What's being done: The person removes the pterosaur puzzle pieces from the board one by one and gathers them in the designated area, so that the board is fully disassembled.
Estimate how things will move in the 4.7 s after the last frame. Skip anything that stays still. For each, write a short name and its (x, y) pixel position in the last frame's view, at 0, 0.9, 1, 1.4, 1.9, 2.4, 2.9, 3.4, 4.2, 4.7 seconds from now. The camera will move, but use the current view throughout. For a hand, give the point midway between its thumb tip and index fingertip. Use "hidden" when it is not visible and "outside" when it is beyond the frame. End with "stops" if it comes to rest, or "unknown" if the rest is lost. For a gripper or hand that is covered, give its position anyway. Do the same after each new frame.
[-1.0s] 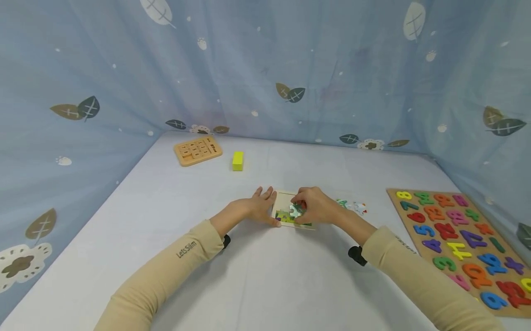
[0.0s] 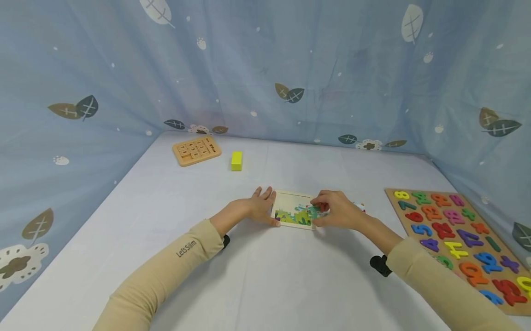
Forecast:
green cross-shaped jigsaw piece: (313, 212) (338, 219) (339, 220) stops
right hand: (311, 215) (336, 222) (338, 223) (342, 224) (343, 221) (339, 211) (317, 211) (302, 207) (300, 213) (299, 213)

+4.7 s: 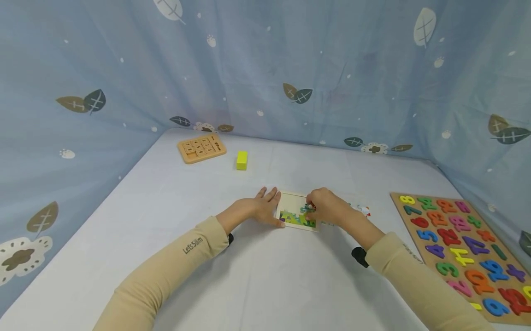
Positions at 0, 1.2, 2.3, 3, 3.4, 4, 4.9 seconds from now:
white and teal jigsaw piece: (307, 209) (306, 210) (344, 215) (368, 225) stops
right hand: (305, 214) (304, 213) (340, 217) (367, 228) (367, 231) (367, 232) (362, 226)

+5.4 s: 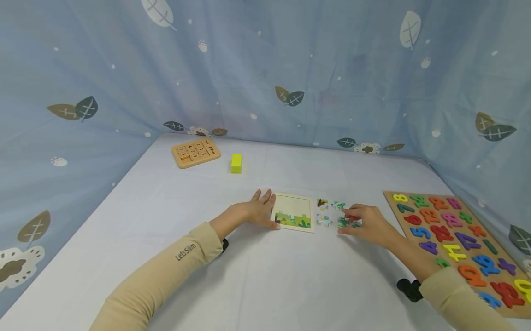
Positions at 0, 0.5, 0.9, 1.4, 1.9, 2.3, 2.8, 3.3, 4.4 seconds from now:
right hand: (340, 223) (319, 220) (302, 217) (287, 217) (279, 214) (277, 219) (279, 219) (277, 222) (277, 224)

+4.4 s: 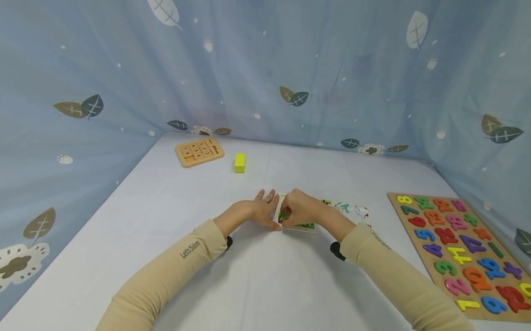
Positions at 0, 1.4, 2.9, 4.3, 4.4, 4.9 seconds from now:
green and purple corner jigsaw piece: (284, 216) (297, 220) (329, 239) stops
right hand: (281, 224) (293, 226) (327, 245) (295, 220) (294, 220) (291, 222)

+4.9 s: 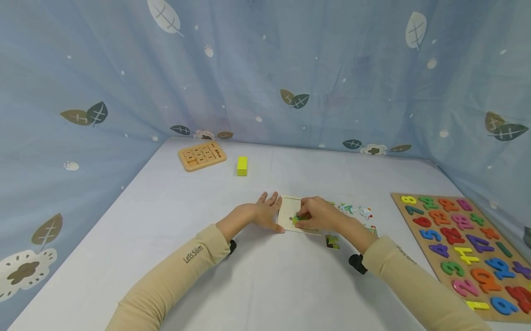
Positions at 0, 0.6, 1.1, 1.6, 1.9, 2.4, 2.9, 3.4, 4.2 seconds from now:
light green edge jigsaw piece: (296, 220) (297, 218) (300, 217) (310, 221) (323, 226) (340, 234) (352, 241) (352, 244) (354, 246)
right hand: (294, 224) (295, 223) (298, 220) (310, 225) (321, 231) (339, 238) (351, 247) (350, 249) (314, 224)

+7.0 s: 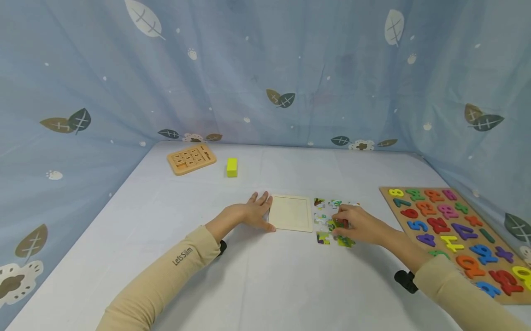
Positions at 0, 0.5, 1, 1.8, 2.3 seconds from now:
green leafy corner jigsaw piece: (334, 225) (348, 232) (362, 236) (365, 242) (365, 244)
right hand: (331, 230) (345, 236) (359, 242) (362, 247) (356, 233)

